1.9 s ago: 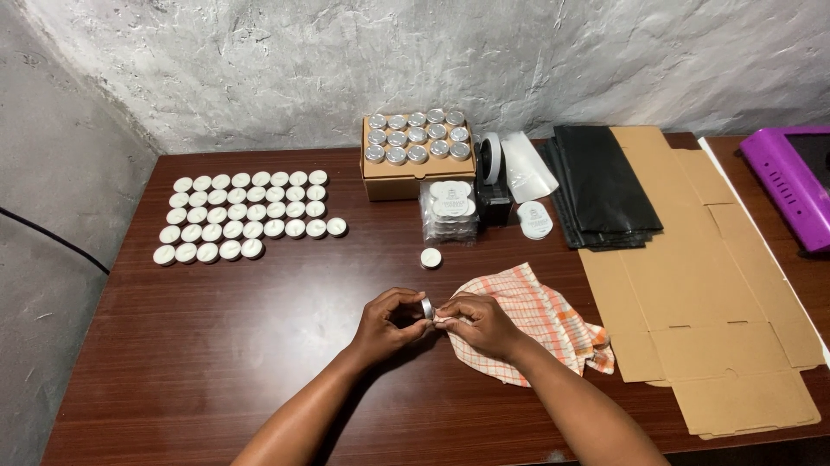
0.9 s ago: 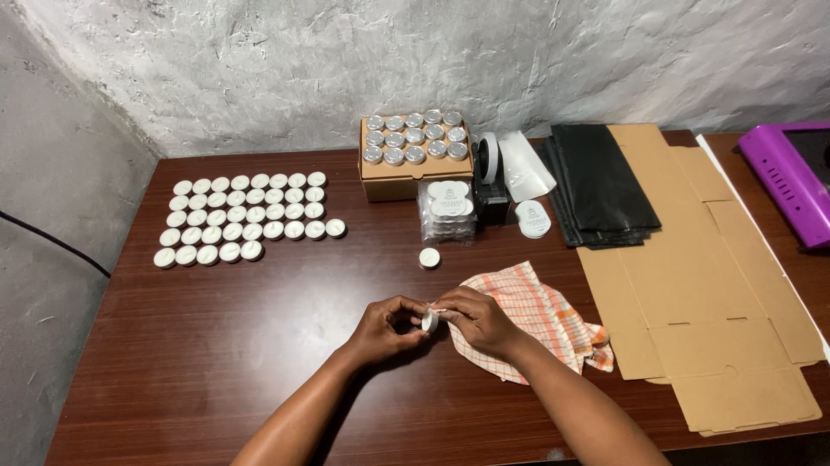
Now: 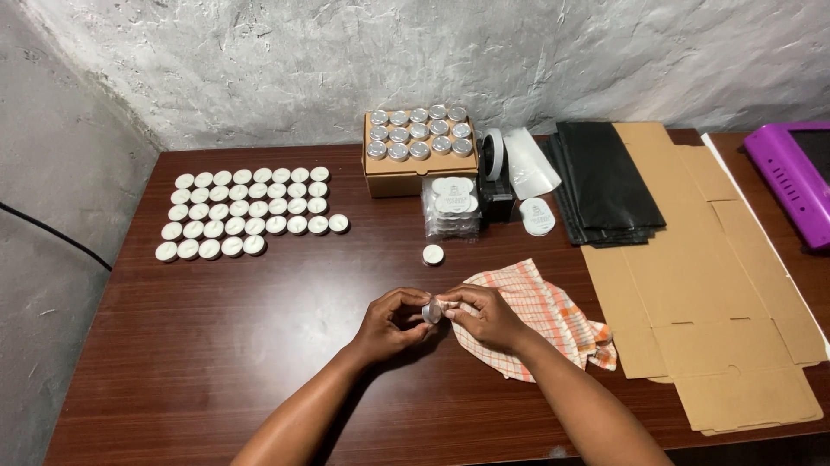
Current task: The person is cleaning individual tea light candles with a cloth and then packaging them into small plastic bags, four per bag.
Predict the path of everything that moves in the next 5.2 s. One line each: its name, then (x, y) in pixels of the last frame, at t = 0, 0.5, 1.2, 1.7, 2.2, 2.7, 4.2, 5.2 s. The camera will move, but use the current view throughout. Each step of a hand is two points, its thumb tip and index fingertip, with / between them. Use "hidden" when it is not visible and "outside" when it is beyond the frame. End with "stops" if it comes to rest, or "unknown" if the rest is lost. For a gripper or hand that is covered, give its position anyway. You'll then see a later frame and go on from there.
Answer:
white tea light candle: (432, 313) (426, 306) (428, 305) (434, 317) (432, 312) (430, 305) (408, 256) (408, 256)
left hand: (432, 325)/(431, 301) (431, 318)/(421, 299) (432, 315)/(427, 291) (435, 329)/(438, 303) (433, 323)/(435, 297) (430, 315)/(431, 289) (411, 271)/(400, 242) (269, 251)/(250, 234)
right hand: (447, 314)/(437, 304) (445, 323)/(442, 314) (448, 316)/(439, 310) (450, 308)/(439, 303) (446, 311)/(440, 303) (446, 321)/(442, 317) (458, 305)/(452, 296) (457, 307)/(451, 296)

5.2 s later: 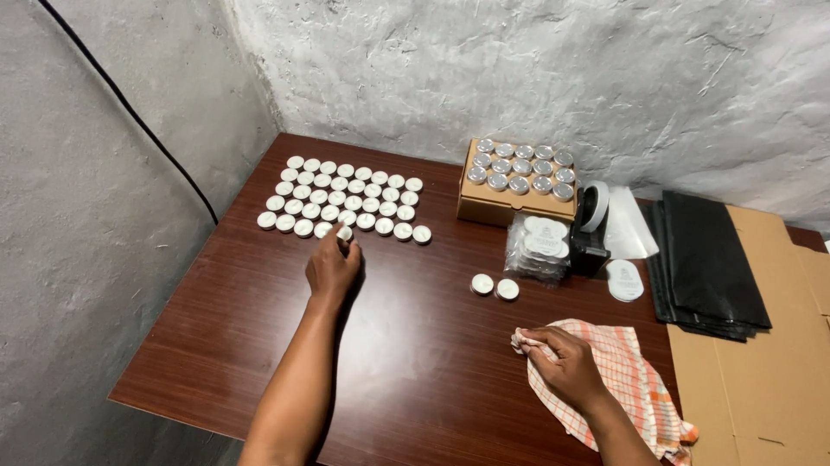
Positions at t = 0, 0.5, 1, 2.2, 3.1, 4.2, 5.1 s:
white tea light candle: (344, 233) (344, 234) (346, 238) (403, 264) (468, 310) (503, 332) (506, 340)
left hand: (354, 244)/(341, 224) (354, 242)/(338, 226) (356, 244)/(340, 230) (403, 277)/(393, 255) (454, 323)/(462, 296) (488, 348)/(495, 319) (493, 355)/(499, 328)
right hand: (524, 348)/(520, 336) (525, 348)/(519, 334) (526, 348)/(521, 333) (526, 346)/(521, 334) (523, 345)/(518, 332) (507, 345)/(500, 333) (510, 346)/(503, 339)

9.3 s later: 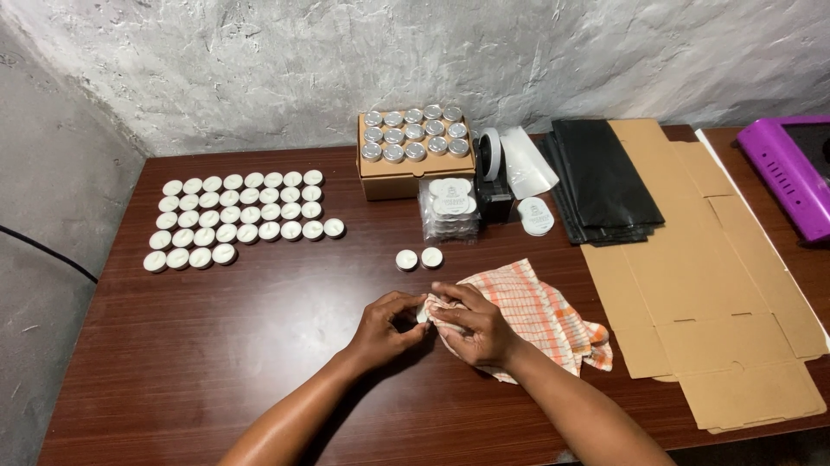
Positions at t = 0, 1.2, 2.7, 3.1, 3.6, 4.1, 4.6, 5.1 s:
white tea light candle: (423, 313) (434, 321) (430, 309) (429, 310) (431, 313) (418, 298) (380, 267) (378, 262)
left hand: (425, 325)/(425, 296) (431, 329)/(442, 312) (432, 321)/(428, 304) (430, 318)/(427, 299) (431, 323)/(432, 303) (419, 306)/(417, 285) (385, 279)/(367, 244) (381, 274)/(368, 235)
right hand: (438, 329)/(434, 318) (448, 311)/(435, 304) (443, 313)/(437, 305) (442, 322)/(436, 314) (445, 314)/(438, 306) (443, 320)/(436, 312) (459, 305)/(452, 297) (458, 306)/(452, 298)

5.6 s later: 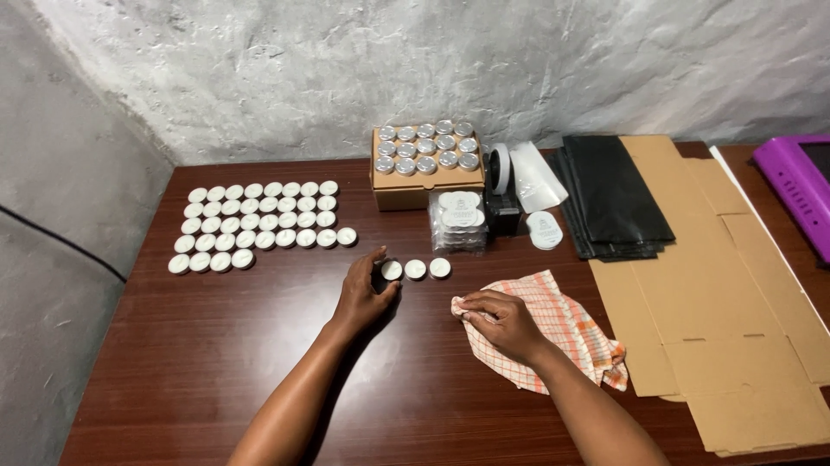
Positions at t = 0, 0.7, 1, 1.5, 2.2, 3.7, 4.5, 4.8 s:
white tea light candle: (243, 259) (243, 259) (243, 259) (244, 255) (265, 259) (383, 279) (419, 298) (425, 306)
orange and white checked cloth: (545, 330) (537, 328) (532, 319) (530, 311) (529, 313) (540, 333) (538, 329) (534, 327)
left hand: (394, 285)/(384, 249) (303, 261)/(294, 246) (261, 261)/(228, 249) (261, 259)/(233, 245) (278, 261)/(256, 248) (389, 292)/(382, 266) (419, 310)/(416, 286) (425, 321)/(424, 295)

